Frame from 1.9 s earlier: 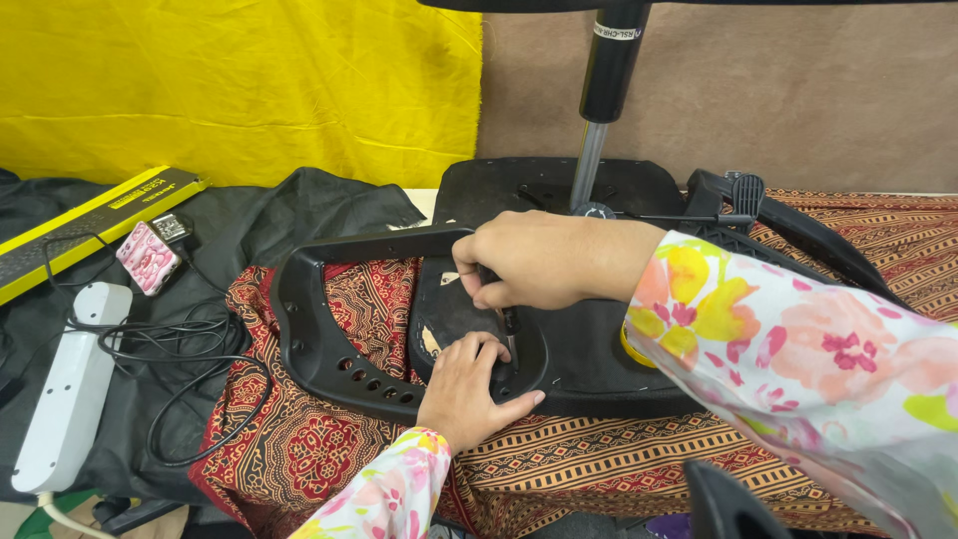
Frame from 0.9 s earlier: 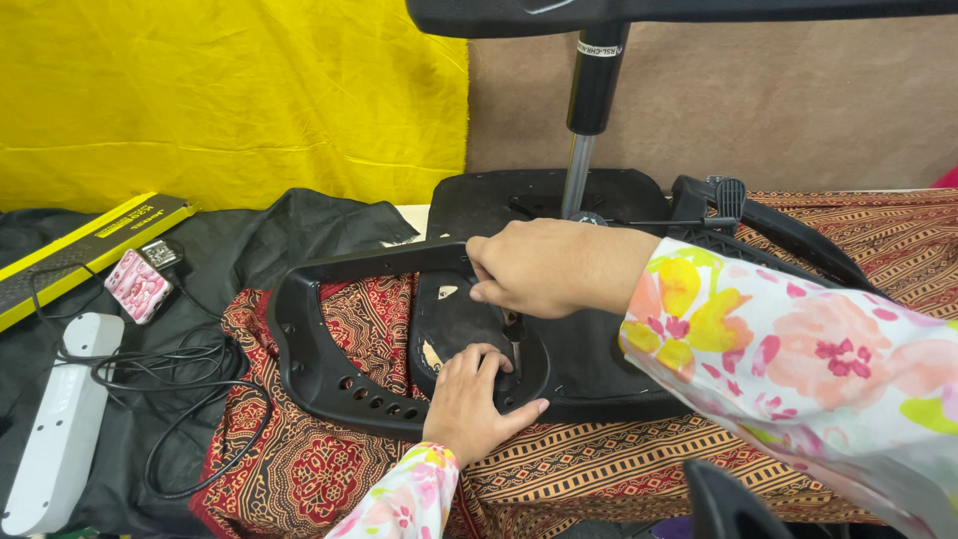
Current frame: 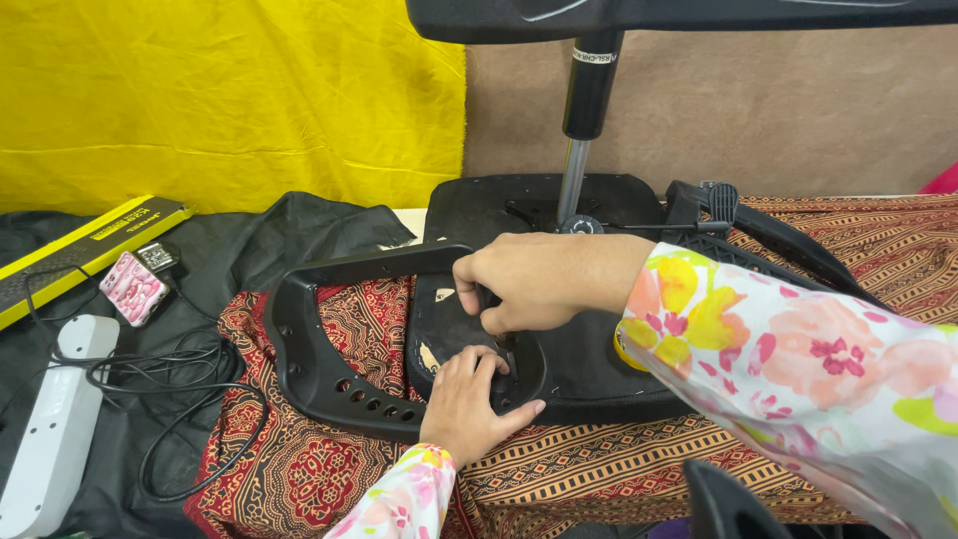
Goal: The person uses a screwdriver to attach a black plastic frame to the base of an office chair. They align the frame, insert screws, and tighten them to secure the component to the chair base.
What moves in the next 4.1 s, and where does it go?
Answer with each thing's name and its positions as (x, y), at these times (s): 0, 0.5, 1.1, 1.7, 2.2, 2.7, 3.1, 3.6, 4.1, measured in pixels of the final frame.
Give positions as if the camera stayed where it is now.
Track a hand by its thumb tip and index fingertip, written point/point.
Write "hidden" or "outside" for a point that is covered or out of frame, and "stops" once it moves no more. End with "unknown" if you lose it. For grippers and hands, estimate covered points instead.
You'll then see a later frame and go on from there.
black T-handle screwdriver: (493, 311) (491, 316) (503, 318) (506, 317) (508, 327) (510, 322) (504, 325) (496, 314) (504, 310)
right hand: (490, 331)/(486, 306) (463, 330)/(489, 303) (476, 309)/(486, 291) (495, 319)/(490, 299) (480, 318)/(480, 298) (475, 297)/(492, 277) (478, 330)/(480, 287) (492, 342)/(488, 307) (497, 333)/(491, 293)

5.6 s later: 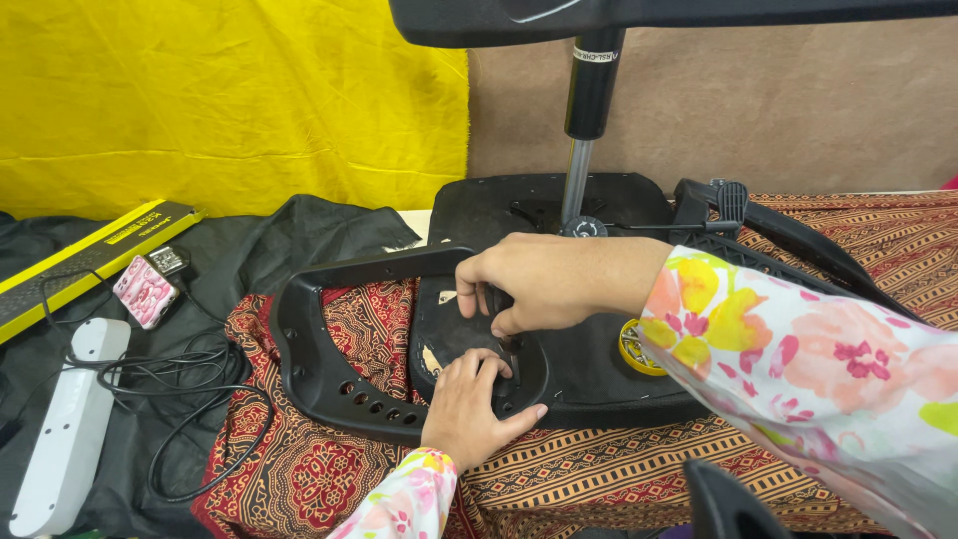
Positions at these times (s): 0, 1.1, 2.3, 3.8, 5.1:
black T-handle screwdriver: (500, 308) (495, 308) (511, 326) (517, 323) (520, 325)
right hand: (497, 343)/(474, 308) (487, 337)/(483, 296) (488, 316)/(488, 300) (495, 306)/(497, 291) (495, 331)/(495, 291)

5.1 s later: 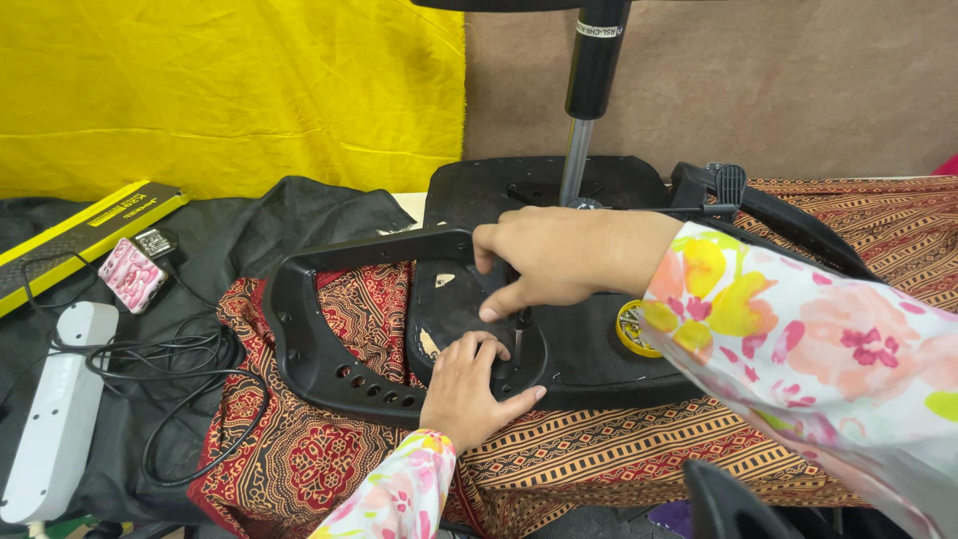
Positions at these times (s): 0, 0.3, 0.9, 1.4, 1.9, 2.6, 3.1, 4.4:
black T-handle screwdriver: (519, 307) (507, 294) (510, 290) (511, 293) (524, 294) (525, 304) (521, 308) (516, 296)
right hand: (494, 312)/(494, 272) (506, 317)/(485, 294) (512, 318)/(489, 283) (509, 326)/(493, 294) (525, 314)/(499, 288) (492, 287)/(508, 259) (490, 302)/(505, 259) (515, 318)/(488, 288)

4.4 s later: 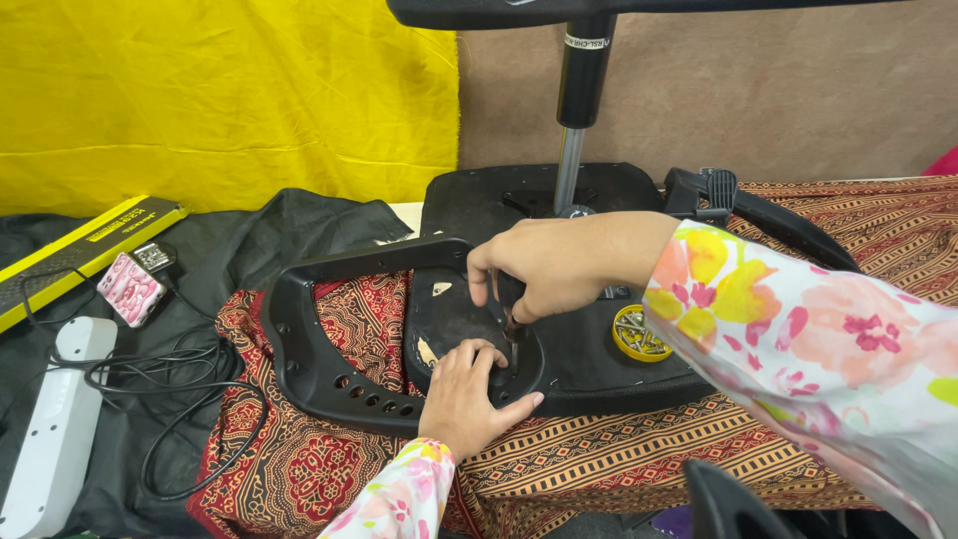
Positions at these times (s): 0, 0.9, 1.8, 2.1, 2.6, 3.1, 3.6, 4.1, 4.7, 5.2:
black T-handle screwdriver: (510, 304) (504, 306) (511, 308) (521, 313) (513, 312) (507, 312) (514, 318) (532, 289) (521, 300) (517, 300)
right hand: (510, 326)/(483, 297) (508, 334)/(480, 307) (504, 307)/(498, 290) (496, 312)/(513, 285) (503, 323)/(491, 284) (491, 322)/(495, 285) (520, 347)/(499, 324) (525, 296)/(527, 275) (510, 298)/(517, 270) (493, 291)/(513, 263)

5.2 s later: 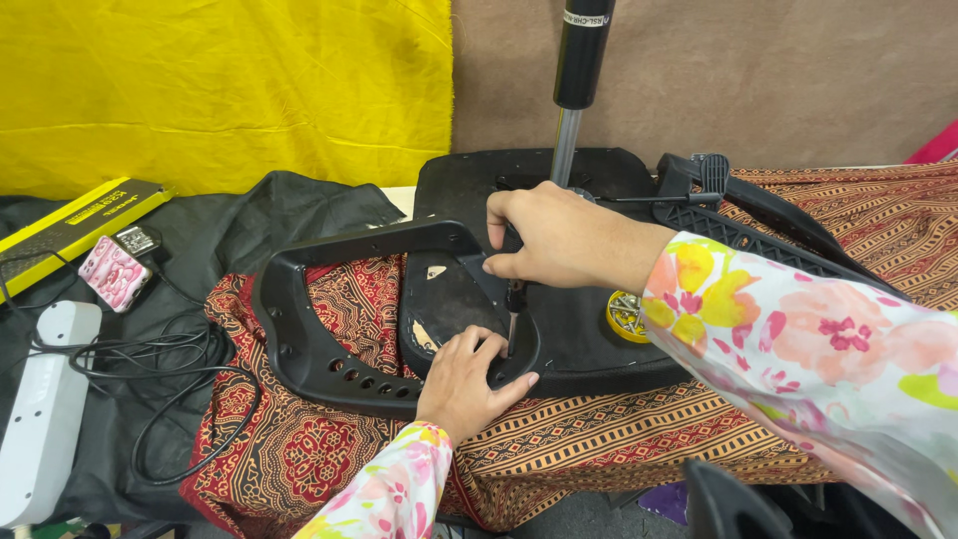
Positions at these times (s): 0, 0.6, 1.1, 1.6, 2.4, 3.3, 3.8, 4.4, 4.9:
black T-handle screwdriver: (515, 280) (518, 291) (524, 290) (519, 296) (521, 267) (490, 272) (479, 287) stops
left hand: (532, 378)/(502, 352) (534, 378)/(499, 352) (520, 344)/(516, 334) (514, 349)/(502, 343) (517, 336)/(515, 329) (507, 343)/(505, 337) (509, 348)/(504, 340) (505, 354)/(505, 344) (508, 355)/(504, 348)
right hand: (491, 271)/(511, 243) (513, 295)/(515, 274) (493, 283)/(518, 254) (517, 300)/(499, 274) (494, 261)/(510, 236) (462, 268)/(479, 244) (466, 285)/(465, 263) (464, 293)/(451, 263) (467, 296)/(454, 264)

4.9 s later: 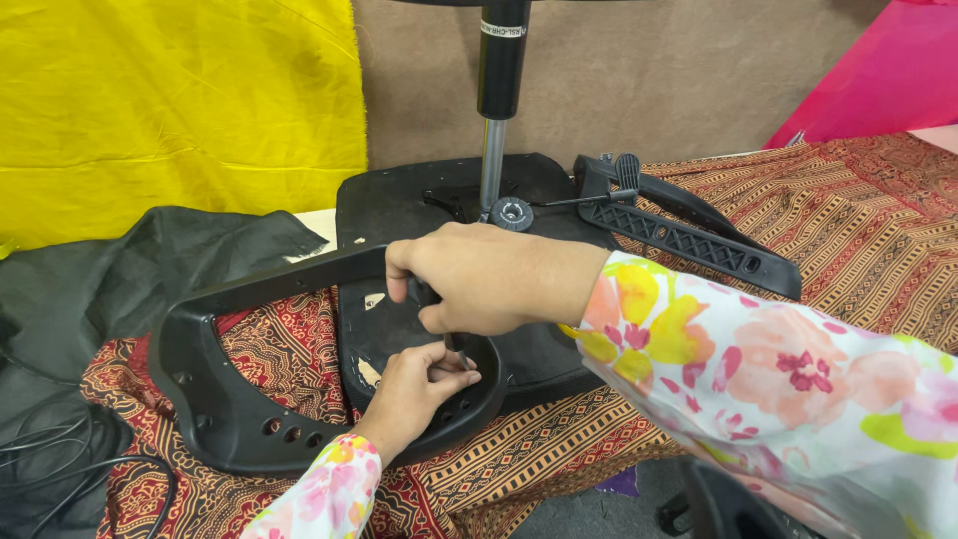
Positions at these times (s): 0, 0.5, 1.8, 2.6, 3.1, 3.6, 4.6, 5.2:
black T-handle screwdriver: (442, 314) (439, 313) (445, 311) (456, 304) (459, 307) (463, 306) (456, 315) (455, 327)
left hand: (473, 376)/(467, 369) (474, 370)/(467, 364) (476, 360)/(471, 351) (481, 361)/(479, 352) (480, 363)/(481, 356) (480, 367)/(478, 361) (474, 383)/(467, 370) (473, 387)/(462, 375)
right hand: (435, 325)/(414, 291) (441, 323)/(413, 291) (421, 332)/(418, 285) (436, 300)/(435, 270) (427, 285)/(454, 253) (435, 304)/(444, 264) (415, 291)/(438, 262) (414, 304)/(434, 264)

